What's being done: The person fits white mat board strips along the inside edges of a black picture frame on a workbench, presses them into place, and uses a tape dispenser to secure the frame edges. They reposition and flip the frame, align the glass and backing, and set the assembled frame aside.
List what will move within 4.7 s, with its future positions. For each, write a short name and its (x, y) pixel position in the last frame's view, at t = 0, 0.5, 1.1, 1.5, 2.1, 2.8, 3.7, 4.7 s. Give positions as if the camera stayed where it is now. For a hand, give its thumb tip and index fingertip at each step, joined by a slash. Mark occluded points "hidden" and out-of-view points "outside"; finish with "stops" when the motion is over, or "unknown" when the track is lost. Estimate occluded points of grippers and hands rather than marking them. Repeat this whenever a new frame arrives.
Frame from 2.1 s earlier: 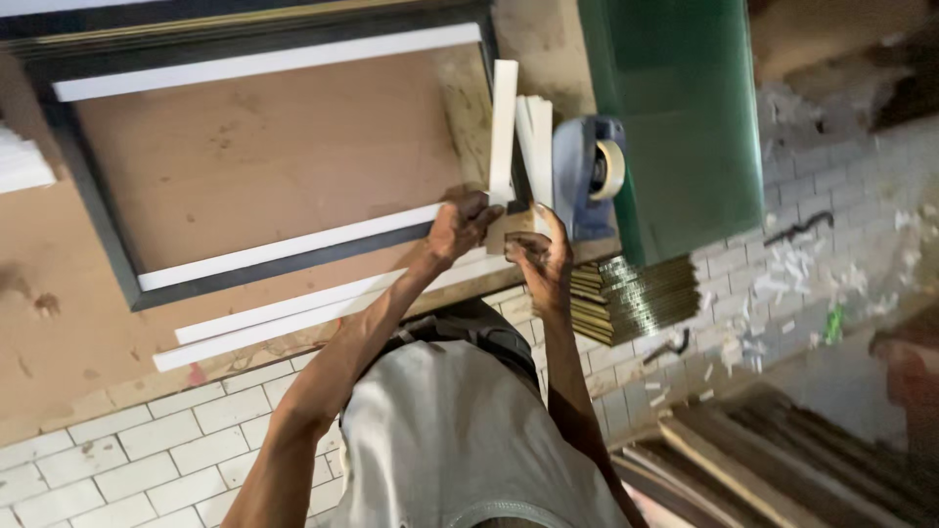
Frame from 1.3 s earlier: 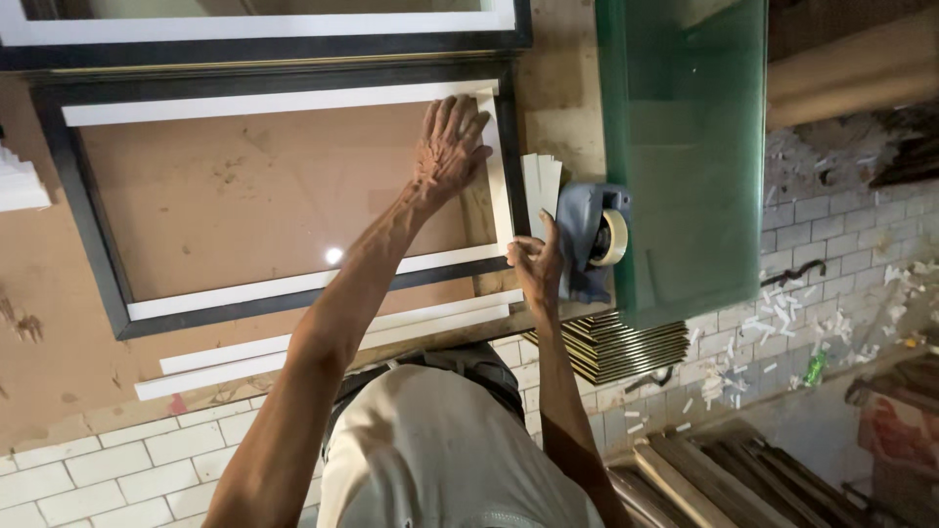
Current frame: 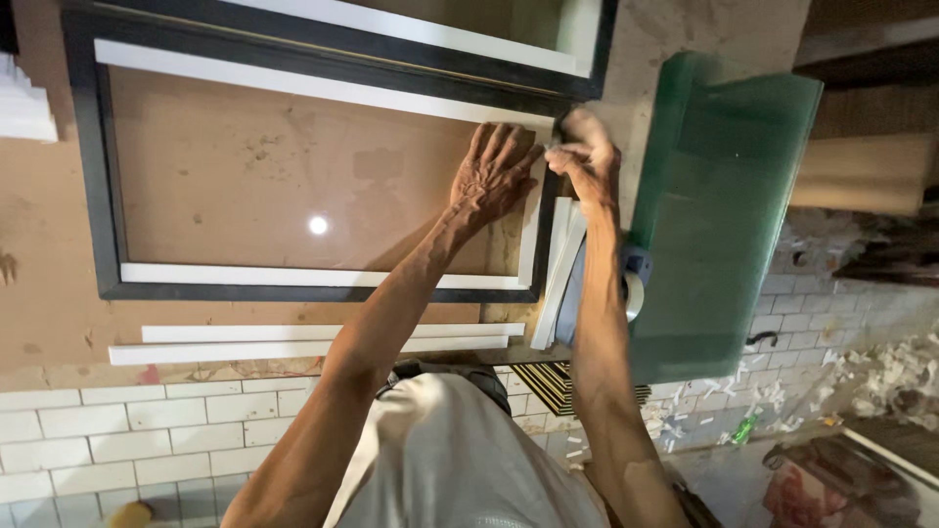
right hand: (554, 155)/(575, 118) (564, 138)/(567, 130) (587, 124)/(580, 124) (557, 125)/(557, 121) (546, 111)/(546, 107) (539, 112)/(542, 105) (550, 144)/(555, 128) (554, 151)/(535, 109)

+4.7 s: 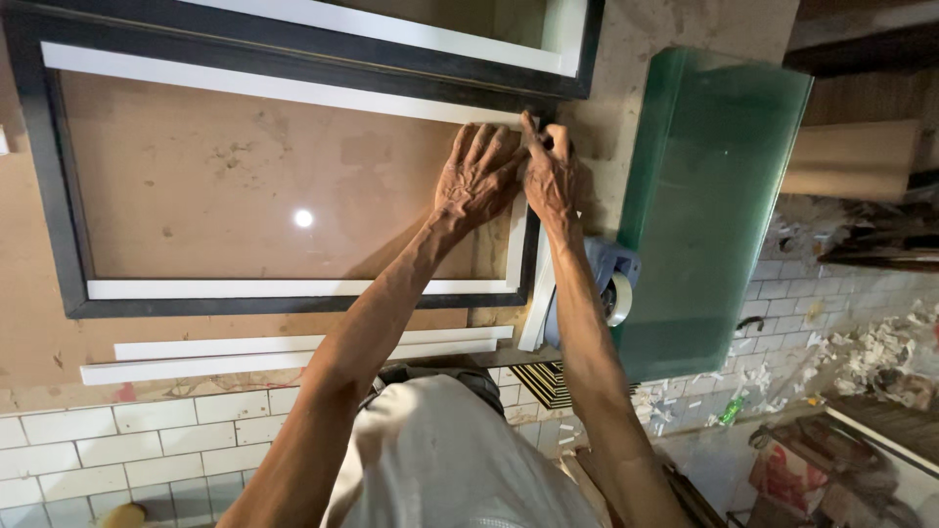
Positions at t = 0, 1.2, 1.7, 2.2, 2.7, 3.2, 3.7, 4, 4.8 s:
piece of clear tape: hidden hidden hidden hidden (576, 366) (574, 380) (528, 322) (524, 297) (508, 286)
left hand: (520, 182)/(525, 143) (490, 285)/(514, 281) (494, 312)/(521, 315) (487, 293)/(512, 295) (490, 296)/(515, 292) (484, 313)/(519, 294) (500, 296)/(532, 276) (495, 293)/(530, 271) (495, 298)/(521, 272)
right hand: (545, 155)/(525, 113) (594, 421)/(599, 409) (583, 394)/(589, 381) (584, 343)/(581, 331) (576, 364)/(574, 355) (581, 347)/(584, 343) (503, 337)/(554, 305) (501, 308)/(544, 273) (506, 296)/(536, 277)

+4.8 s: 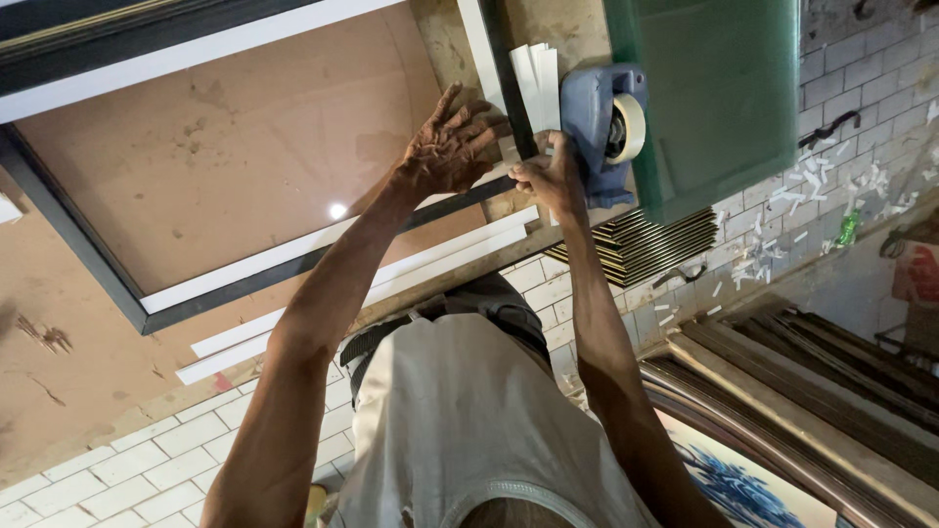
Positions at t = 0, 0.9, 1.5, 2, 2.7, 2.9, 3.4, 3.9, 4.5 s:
left hand: (498, 166)/(513, 126) (499, 168)/(522, 155) (498, 166)/(509, 163) (510, 157)/(510, 152) (510, 167)/(509, 147) (507, 168)/(508, 148) (526, 169)/(514, 130) (527, 179)/(512, 132) (457, 208)/(438, 184)
right hand: (512, 163)/(537, 132) (513, 163)/(535, 131) (563, 206)/(585, 173) (555, 246)/(568, 218) (555, 250)/(565, 225) (554, 249)/(564, 222) (569, 252)/(578, 222) (610, 178)/(602, 178) (610, 211)/(603, 205)

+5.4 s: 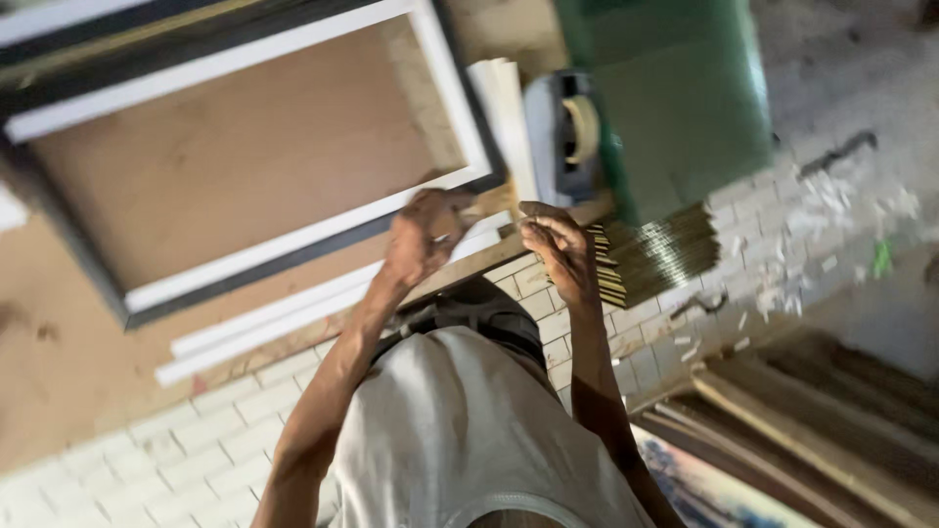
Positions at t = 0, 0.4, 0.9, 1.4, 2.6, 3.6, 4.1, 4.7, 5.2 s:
short white mat strip: hidden (515, 141) (515, 141) (515, 149) (193, 192) (91, 194) (121, 165) (122, 151) (157, 222)
piece of clear tape: (496, 213) hidden hidden hidden hidden (145, 159) (161, 159) (152, 142) (110, 108)
left hand: (469, 225)/(468, 201) (449, 247)/(441, 230) (462, 258)/(457, 244) (478, 253)/(477, 237) (203, 283)/(183, 263) (130, 231)/(111, 222) (142, 162)/(144, 156) (143, 153)/(139, 146) (114, 155)/(76, 126)
right hand: (530, 233)/(530, 217) (498, 238)/(511, 208) (522, 221)/(555, 186) (526, 224)/(581, 201) (190, 194)/(184, 122) (145, 169)/(132, 139) (200, 162)/(157, 139) (165, 136)/(163, 126) (146, 90)/(137, 83)

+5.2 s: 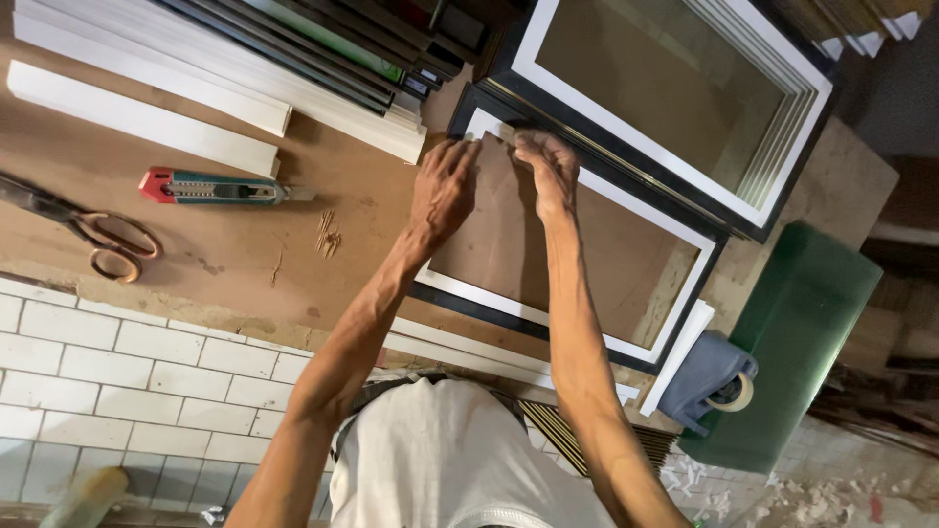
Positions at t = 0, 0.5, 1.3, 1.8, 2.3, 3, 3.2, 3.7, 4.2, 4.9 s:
right hand: (521, 147)/(519, 138) (509, 163)/(521, 116) (512, 143)/(502, 114) (508, 145)/(500, 115) (505, 138)/(500, 108) (505, 147)/(496, 116) (502, 148)/(491, 113) (509, 156)/(488, 119) (503, 149)/(490, 103) (593, 359)/(606, 340)

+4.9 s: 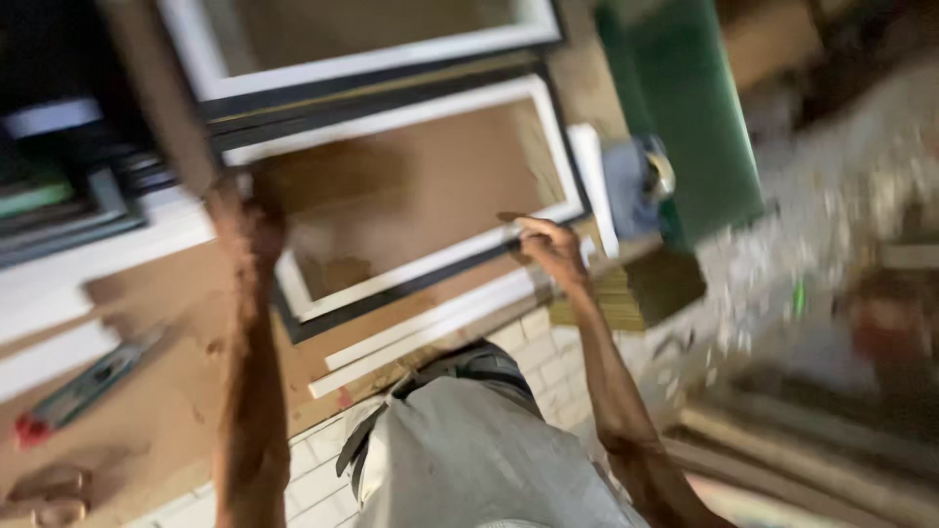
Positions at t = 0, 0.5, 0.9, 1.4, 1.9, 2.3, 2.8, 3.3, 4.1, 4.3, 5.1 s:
piece of clear tape: hidden hidden hidden (646, 239) (658, 250) (583, 253) (454, 299) (360, 301) (355, 317) stops
left hand: (268, 202)/(256, 165) (300, 311)/(291, 282) (292, 320)/(282, 291) (290, 320)/(279, 289) (296, 319)/(282, 291) (286, 308)/(295, 287) (301, 301)/(311, 277) (304, 301)/(318, 284) (313, 311)/(313, 290) (317, 310)/(315, 290) (321, 304)/(323, 289)
right hand: (525, 243)/(521, 220) (668, 248)/(667, 237) (646, 222)/(642, 221) (646, 240)/(646, 234) (648, 246)/(658, 235) (579, 262)/(582, 246) (436, 317)/(463, 262) (353, 318)/(369, 286) (353, 327)/(367, 303) (355, 334)/(368, 306) (347, 334)/(366, 308)

